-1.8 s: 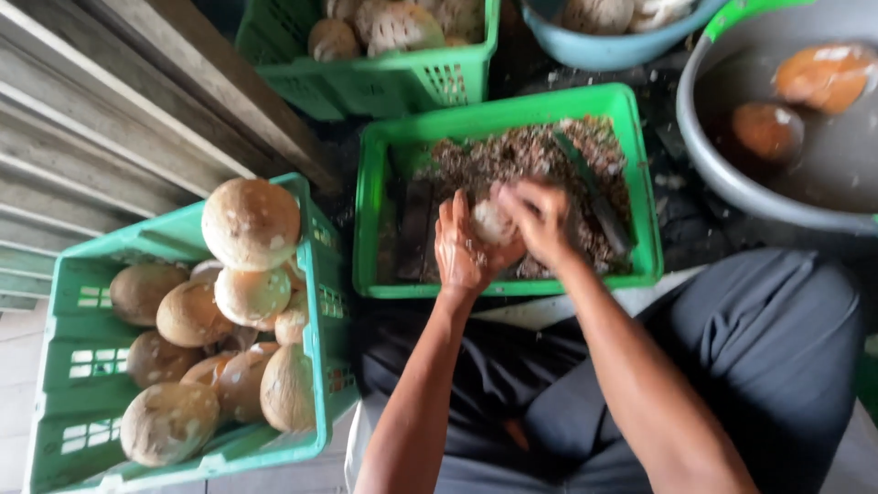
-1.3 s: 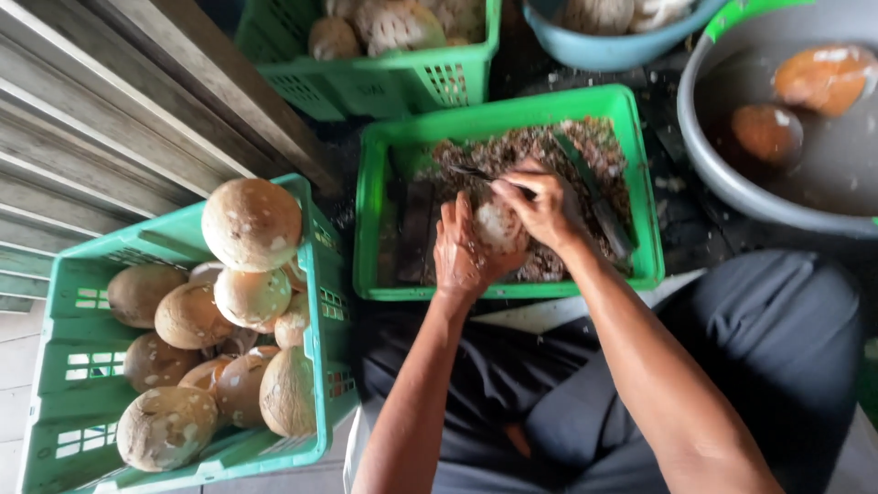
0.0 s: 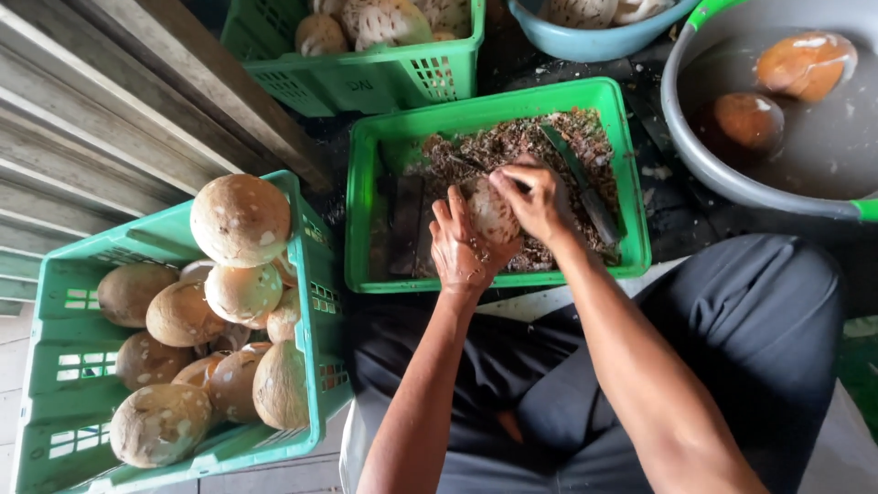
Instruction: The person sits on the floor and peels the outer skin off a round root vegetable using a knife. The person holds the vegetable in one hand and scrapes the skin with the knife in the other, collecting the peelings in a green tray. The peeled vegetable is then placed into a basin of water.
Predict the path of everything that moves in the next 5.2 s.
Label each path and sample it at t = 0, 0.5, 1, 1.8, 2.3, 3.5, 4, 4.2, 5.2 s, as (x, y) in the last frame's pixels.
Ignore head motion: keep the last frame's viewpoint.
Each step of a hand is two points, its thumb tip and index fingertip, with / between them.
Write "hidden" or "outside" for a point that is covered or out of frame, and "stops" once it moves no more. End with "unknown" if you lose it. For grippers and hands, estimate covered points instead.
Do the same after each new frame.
white round vegetable with brown speckles: (490, 213) (483, 222) (486, 220) (488, 215) (491, 214) (494, 223) (480, 239) (468, 236) (476, 227)
small black peeling knife: (487, 172) (508, 197) (499, 183) (575, 185) (575, 185) (575, 185) (575, 185) (575, 185) (557, 140)
left hand: (515, 251)/(453, 192) (509, 247)/(450, 197) (508, 255)/(451, 190) (510, 256)/(457, 184) (511, 258)/(459, 184) (515, 261)/(475, 180) (493, 276)/(469, 198) (482, 269)/(460, 198) (496, 266)/(457, 191)
right hand: (482, 189)/(490, 180) (503, 201)/(501, 199) (494, 178)/(497, 184) (783, 169)/(753, 162) (745, 166)/(735, 162) (736, 160)/(729, 152) (544, 218)/(547, 206) (537, 239)/(551, 216) (520, 187)/(516, 187)

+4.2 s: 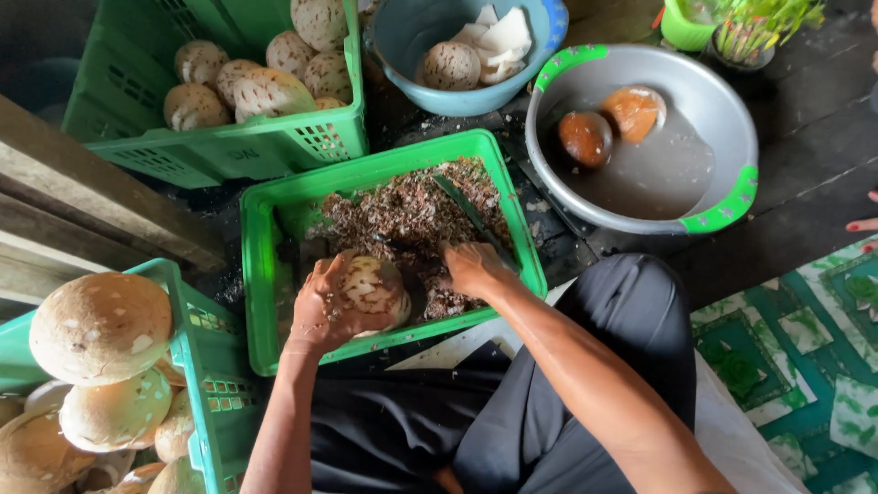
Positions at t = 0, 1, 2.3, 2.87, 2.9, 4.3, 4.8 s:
white round vegetable with brown speckles: (370, 290) (376, 281) (365, 290) (365, 278) (368, 282) (369, 282) (363, 271)
small black peeling knife: (412, 252) (404, 213) (319, 269) (337, 251) (342, 253) (366, 252) (333, 246)
left hand: (390, 322)/(358, 252) (403, 317)/(352, 247) (398, 308)/(335, 257) (402, 305)/(338, 258) stops
right hand: (441, 280)/(451, 255) (412, 237)/(409, 237) (347, 274)/(350, 273) (344, 251)/(344, 250) (340, 261)/(341, 261) (368, 259)/(369, 256) (350, 256)/(348, 252)

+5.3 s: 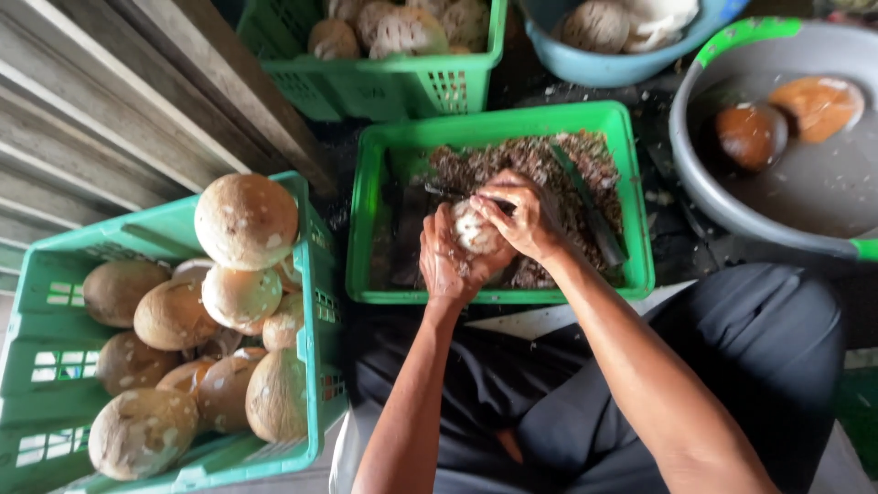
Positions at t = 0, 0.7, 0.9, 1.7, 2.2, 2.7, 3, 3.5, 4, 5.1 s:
small black peeling knife: (464, 195) (503, 192) (502, 190) (515, 189) (484, 192) (449, 195) (505, 193) (446, 190) (456, 185) (446, 206)
right hand: (470, 197)/(470, 193) (504, 197)/(507, 200) (505, 195)/(507, 199) (517, 190)/(519, 198) (468, 192)/(464, 195) (478, 197)/(478, 194) (513, 201)/(512, 199) (465, 199)/(465, 199) (476, 200)/(476, 192) (469, 200)/(467, 198)

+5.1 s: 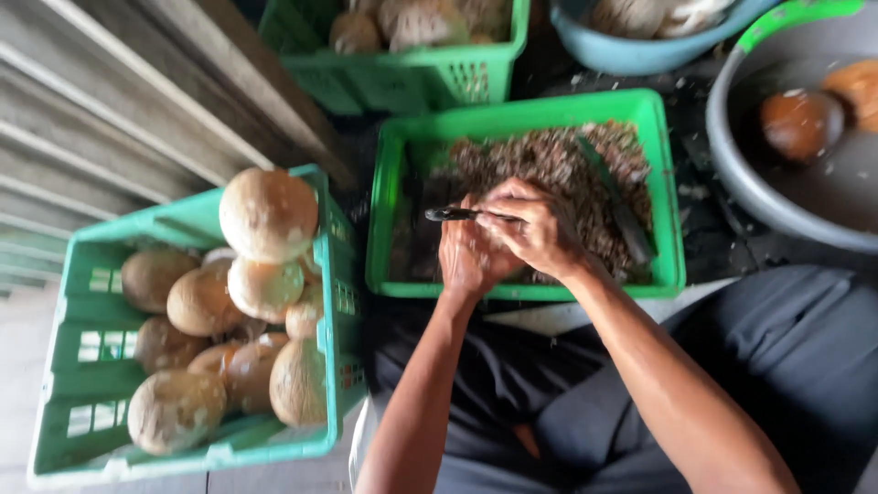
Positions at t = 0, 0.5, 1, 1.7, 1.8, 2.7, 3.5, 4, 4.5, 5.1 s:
white round vegetable with brown speckles: (494, 233) (502, 234) (497, 222) (501, 216) (498, 237) (488, 223) (492, 228) (490, 228) (505, 235) (507, 227)
small black peeling knife: (466, 214) (536, 187) (482, 182) (511, 183) (509, 195) (453, 235) (471, 235) (465, 238) (501, 208) (511, 196)
left hand: (527, 262)/(477, 209) (527, 253)/(471, 205) (525, 262)/(478, 198) (521, 260)/(477, 203) (519, 266)/(473, 204) (527, 261)/(475, 202) (527, 258)/(475, 205) (529, 263)/(475, 209) (531, 272)/(478, 203) (532, 262)/(481, 187)
right hand: (490, 208)/(488, 206) (532, 188)/(533, 191) (496, 194)/(497, 194) (509, 206)/(510, 204) (515, 204)/(515, 201) (480, 228)/(478, 226) (498, 227)/(494, 222) (491, 225)/(491, 225) (515, 215)/(517, 211) (522, 206)/(520, 204)

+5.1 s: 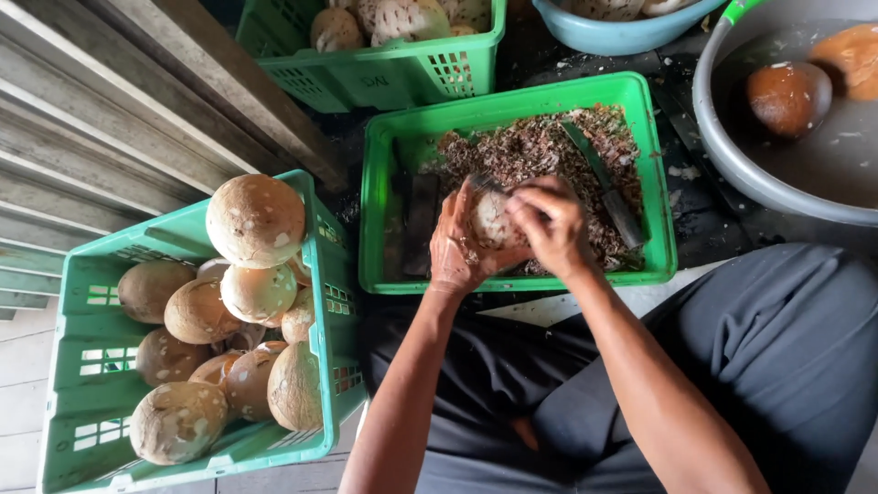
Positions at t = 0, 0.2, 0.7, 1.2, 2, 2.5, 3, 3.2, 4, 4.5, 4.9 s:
white round vegetable with brown speckles: (497, 221) (502, 218) (500, 219) (508, 220) (504, 221) (500, 218) (499, 222) (500, 224) (473, 226) (471, 218) (477, 218)
small black peeling knife: (499, 189) (505, 178) (510, 183) (531, 188) (537, 180) (517, 183) (493, 186) (500, 179) (508, 193) (461, 182) (487, 175)
left hand: (523, 255)/(469, 181) (525, 254)/(479, 188) (522, 251)/(479, 195) (532, 250)/(480, 181) (527, 263)/(484, 181) (528, 251)/(472, 187) (527, 252)/(471, 189) (525, 252)/(471, 192) (501, 265)/(446, 195) (506, 254)/(450, 199) (503, 255)/(452, 195)
right hand: (510, 199)/(509, 196) (506, 189)/(506, 190) (509, 195)/(510, 193) (546, 188)/(542, 184) (537, 189)/(530, 190) (514, 198)/(513, 195) (492, 189)/(491, 184) (499, 187)/(501, 181) (516, 201)/(515, 203) (468, 198)/(469, 193) (479, 183)/(479, 185)

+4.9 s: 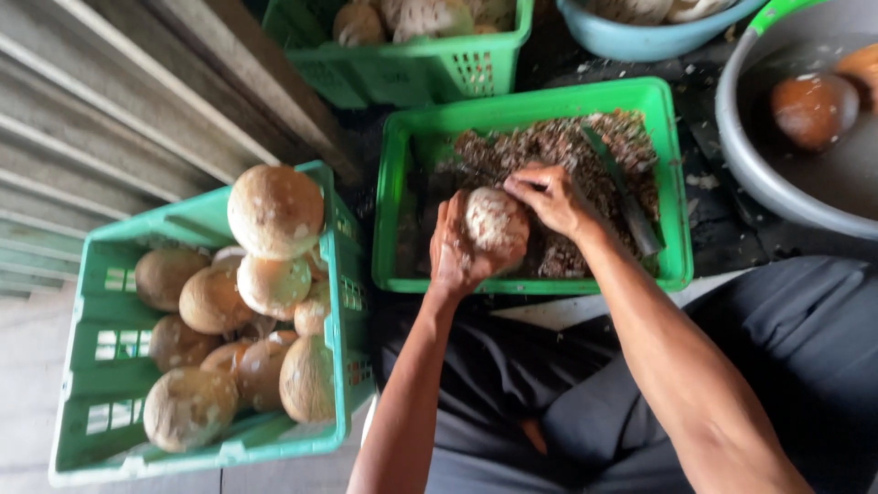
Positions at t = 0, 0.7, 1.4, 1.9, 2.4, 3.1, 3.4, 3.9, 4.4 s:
small black peeling knife: (505, 180) (499, 188) (514, 191) (498, 190) (541, 191) (496, 184) (494, 188) (500, 200) (506, 193)
right hand: (498, 188)/(496, 190) (497, 193)/(497, 188) (507, 192)/(509, 192) (500, 197)/(498, 197) (535, 194)/(536, 193) (496, 188)/(497, 192) (497, 195)/(498, 198) (508, 196)/(506, 194) (508, 205)/(509, 204)

